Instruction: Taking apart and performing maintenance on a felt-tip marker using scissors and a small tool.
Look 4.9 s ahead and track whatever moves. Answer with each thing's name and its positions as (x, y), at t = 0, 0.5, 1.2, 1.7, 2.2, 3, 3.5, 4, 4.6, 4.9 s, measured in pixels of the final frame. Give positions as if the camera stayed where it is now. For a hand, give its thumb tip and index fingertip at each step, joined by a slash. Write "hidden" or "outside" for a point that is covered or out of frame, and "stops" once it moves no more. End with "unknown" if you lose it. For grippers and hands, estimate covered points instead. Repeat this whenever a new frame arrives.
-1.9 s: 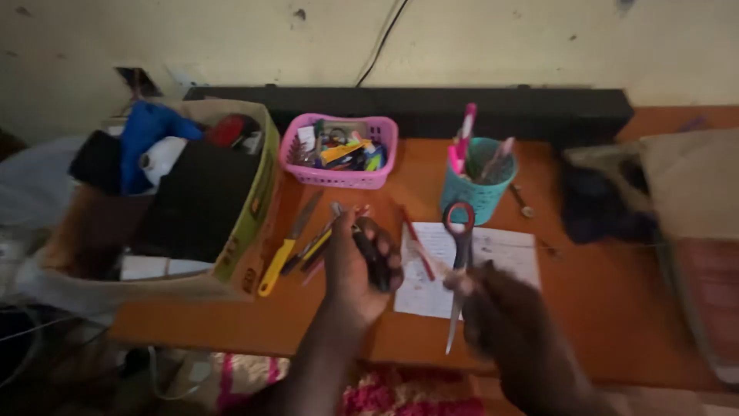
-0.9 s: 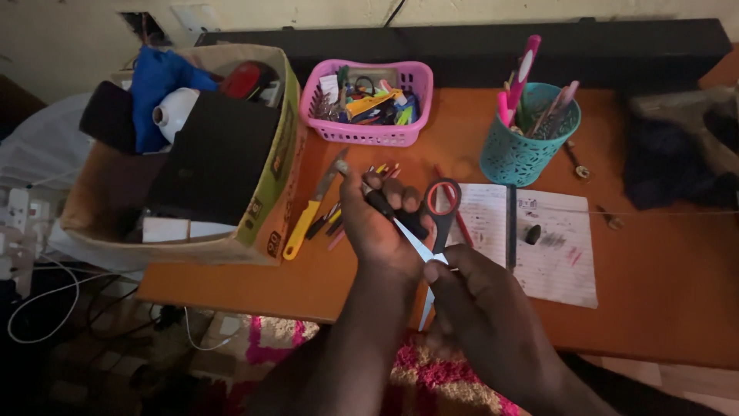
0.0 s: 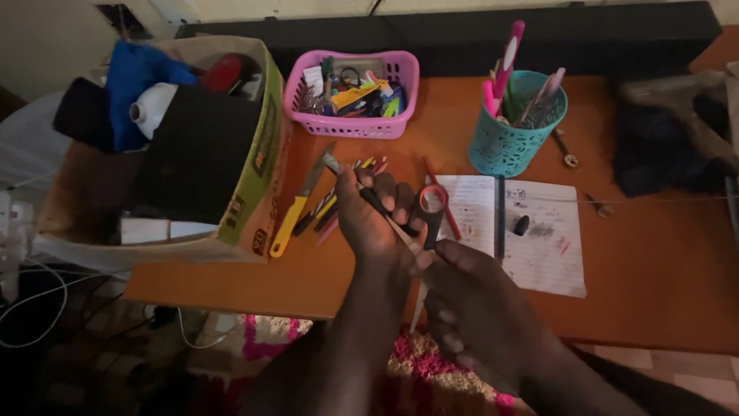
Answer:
black and red scissors: (426, 245) (427, 242) (411, 242) (420, 250) (418, 255) (411, 258) (408, 253) (414, 252) (415, 258) (398, 252)
grey marker with black cap: (358, 185) (357, 181) (363, 199) (361, 200) (362, 201) (355, 204) stops
left hand: (337, 168)/(366, 180) (335, 168)/(366, 179) (314, 154)/(348, 172) (312, 156)/(349, 170) (309, 155)/(347, 170) (303, 151)/(341, 169) (299, 150)/(339, 173) (305, 159)/(343, 174) (312, 165)/(348, 180) (310, 164)/(345, 181)
right hand: (425, 267)/(420, 278) (426, 269)/(419, 276) (418, 276)/(428, 276) (414, 265)/(421, 290) (421, 261)/(415, 283) (415, 264)/(404, 282) (411, 273)/(414, 283) (410, 267)/(404, 282) (413, 263)/(407, 281) (409, 273)/(416, 283)

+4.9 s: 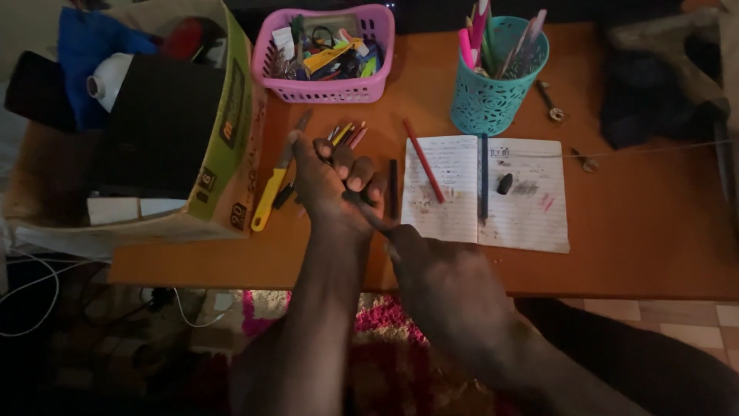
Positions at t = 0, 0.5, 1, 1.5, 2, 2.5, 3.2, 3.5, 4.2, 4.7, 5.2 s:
black and red scissors: (381, 225) (402, 232) (393, 229) (393, 228) (398, 231) (424, 230) (417, 226) (415, 226) (422, 223) (486, 171) (535, 129)
grey marker with black cap: (341, 181) (350, 179) (347, 183) (344, 183) (342, 184) (314, 167) (362, 174) (361, 175) (356, 172) (359, 164) (399, 162)
thin black tube: (393, 188) (393, 188) (393, 188) (393, 188) (393, 188) (393, 188) hidden hidden hidden hidden (406, 199)
left hand: (286, 136)/(325, 153) (294, 134)/(333, 147) (292, 140)/(331, 154) (284, 134)/(325, 149) (284, 140)/(322, 148) (239, 117)/(280, 135) (330, 145)/(353, 153) (332, 144)/(351, 150) (319, 140)/(345, 150) (319, 134)/(351, 139) (411, 160)/(386, 174)
right hand: (393, 247)/(401, 256) (411, 236)/(395, 254) (398, 254)/(404, 254) (396, 246)/(401, 252) (392, 239)/(385, 266) (421, 258)/(420, 287) (410, 247)/(413, 278) (409, 249)/(414, 280) (415, 240)/(407, 259) (442, 187)/(437, 203) (493, 145)/(488, 152)

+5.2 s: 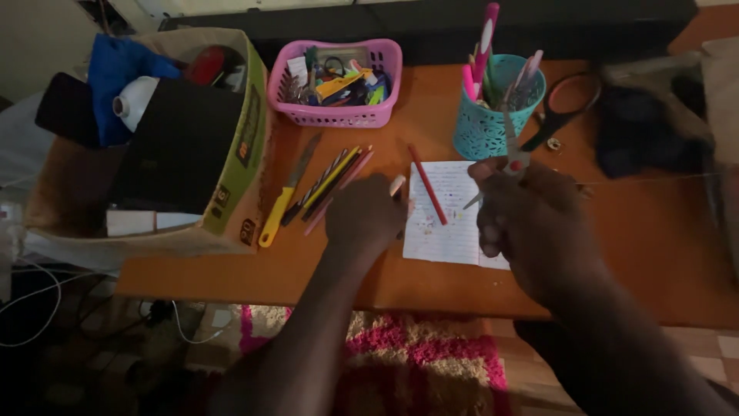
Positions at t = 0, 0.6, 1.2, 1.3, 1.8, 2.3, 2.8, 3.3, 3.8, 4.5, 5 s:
black and red scissors: (520, 158) (507, 164) (583, 141) (571, 142) (581, 141) (579, 148) (490, 175) (504, 168) (444, 205) (427, 231) (405, 239)
grey marker with black cap: (395, 186) (422, 179) (401, 181) (403, 182) (407, 185) (401, 181) (427, 204) (429, 179) (364, 199) (340, 201) (358, 217)
thin black tube: (402, 222) (449, 174) (479, 162) (473, 169) (476, 159) (468, 159) (450, 197) hidden hidden hidden hidden
left hand: (406, 184)/(383, 197) (443, 184)/(434, 167) (414, 183)/(409, 173) (421, 182)/(420, 176) (428, 188)/(419, 176) (427, 178)/(412, 174) (433, 209)/(441, 186) (425, 187)/(416, 131) (334, 153)/(347, 158) (290, 156)/(305, 164) (312, 160)/(323, 140)
right hand: (482, 173)/(478, 179) (470, 175)/(458, 183) (554, 138)/(535, 155) (539, 143)/(520, 159) (548, 142)/(527, 149) (540, 151)/(521, 174) (454, 207)/(452, 205) (459, 196)/(465, 186) (432, 227)/(437, 234) (426, 250)/(428, 265) (407, 256)/(420, 273)

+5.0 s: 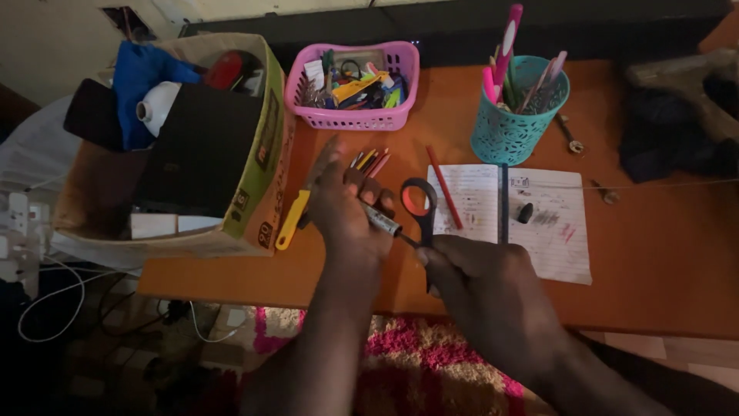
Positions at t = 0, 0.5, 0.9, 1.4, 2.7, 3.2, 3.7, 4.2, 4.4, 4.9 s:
black and red scissors: (425, 239) (449, 232) (450, 230) (442, 252) (444, 220) (415, 218) (419, 222) (421, 215) (429, 205) (413, 229)
grey marker with black cap: (375, 216) (405, 222) (412, 225) (349, 196) (364, 194) (366, 204) (337, 192) (369, 197) (386, 194) (325, 192)
left hand: (330, 158)/(340, 138) (365, 151)/(378, 141) (371, 155)/(384, 147) (280, 131)/(314, 133) (294, 170)/(331, 170) (315, 168)/(344, 176) (325, 161)/(330, 171) (305, 154)/(347, 165) (325, 140)/(369, 164) (252, 130)/(300, 153)
right hand: (427, 257)/(439, 275) (439, 249)/(456, 274) (431, 244)/(448, 274) (424, 280)/(432, 287) (443, 247)/(443, 241) (416, 241)/(436, 257) (416, 241)/(425, 258) (418, 236)/(439, 251) (420, 229)/(435, 242) (418, 257)/(435, 254)

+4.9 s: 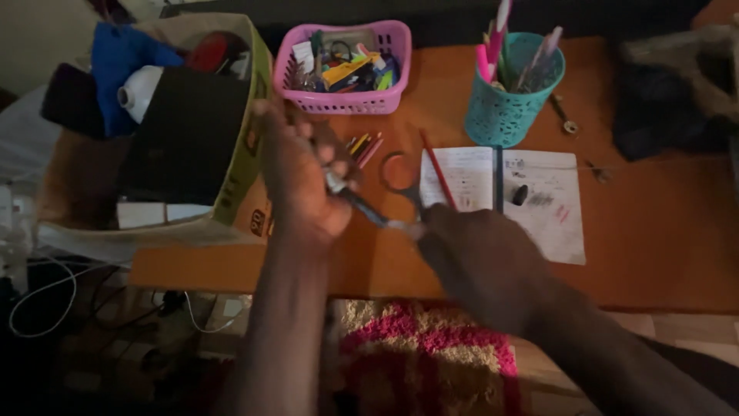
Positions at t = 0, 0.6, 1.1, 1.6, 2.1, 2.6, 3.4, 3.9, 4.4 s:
black and red scissors: (416, 211) (461, 200) (486, 168) (513, 165) (530, 171) (505, 177) (490, 179) (479, 185) (484, 186)
grey marker with black cap: (327, 173) (315, 155) (370, 146) (380, 167) (409, 177) (413, 171) (397, 187) (391, 183) (401, 184)
thin black tube: (367, 209) (390, 174) (413, 135) (416, 150) (446, 163) (446, 160) (407, 124) (399, 120) (413, 122)
left hand: (253, 108)/(302, 132) (253, 123)/(296, 132) (433, 132)/(432, 126) (426, 139)/(414, 130) (443, 165)/(442, 138) (433, 159)/(436, 136) (405, 133)/(410, 147) (393, 129)/(400, 140) (415, 134)/(413, 143)
right hand: (420, 240)/(438, 238) (454, 215)/(471, 252) (474, 181)/(471, 213) (453, 196)/(482, 205) (462, 201)/(491, 193) (471, 191)/(457, 194) (466, 196)/(472, 215) (453, 196)/(466, 220) (457, 195)/(461, 213)

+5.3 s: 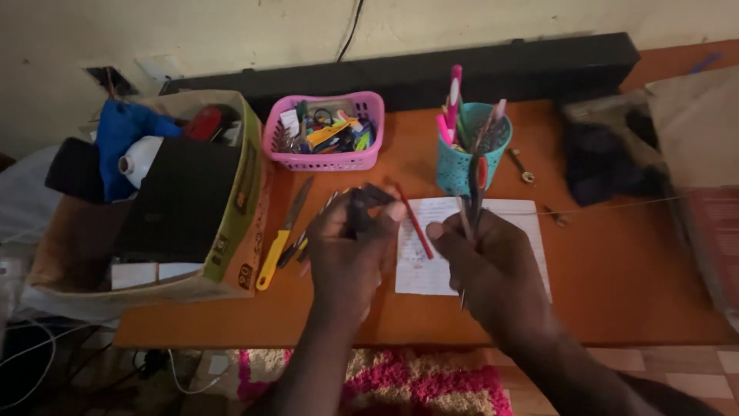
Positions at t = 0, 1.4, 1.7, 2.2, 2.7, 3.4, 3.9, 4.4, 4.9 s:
black and red scissors: (471, 225) (492, 228) (512, 221) (459, 256) (434, 259) (444, 255) (441, 267) (450, 218) (448, 225)
grey marker with black cap: (357, 216) (409, 234) (370, 210) (346, 220) (375, 227) (378, 230) (374, 222) (349, 215) (348, 215)
thin black tube: (379, 195) (451, 207) (443, 199) (372, 243) (381, 245) (386, 246) (393, 241) (406, 232) (419, 229)
left hand: (390, 206)/(383, 214) (443, 230)/(430, 228) (379, 191)/(381, 188) (315, 188)/(337, 192) (362, 185)/(359, 171) (357, 183)/(361, 179) (382, 192)/(356, 159) (338, 184)/(336, 178) (375, 214)/(370, 193)
right hand: (435, 230)/(445, 251) (452, 224)/(457, 214) (476, 200)/(464, 212) (425, 266)/(410, 260) (393, 274)/(398, 271) (401, 266)/(407, 262) (410, 256)/(407, 248) (432, 239)/(447, 227) (438, 246)/(456, 223)

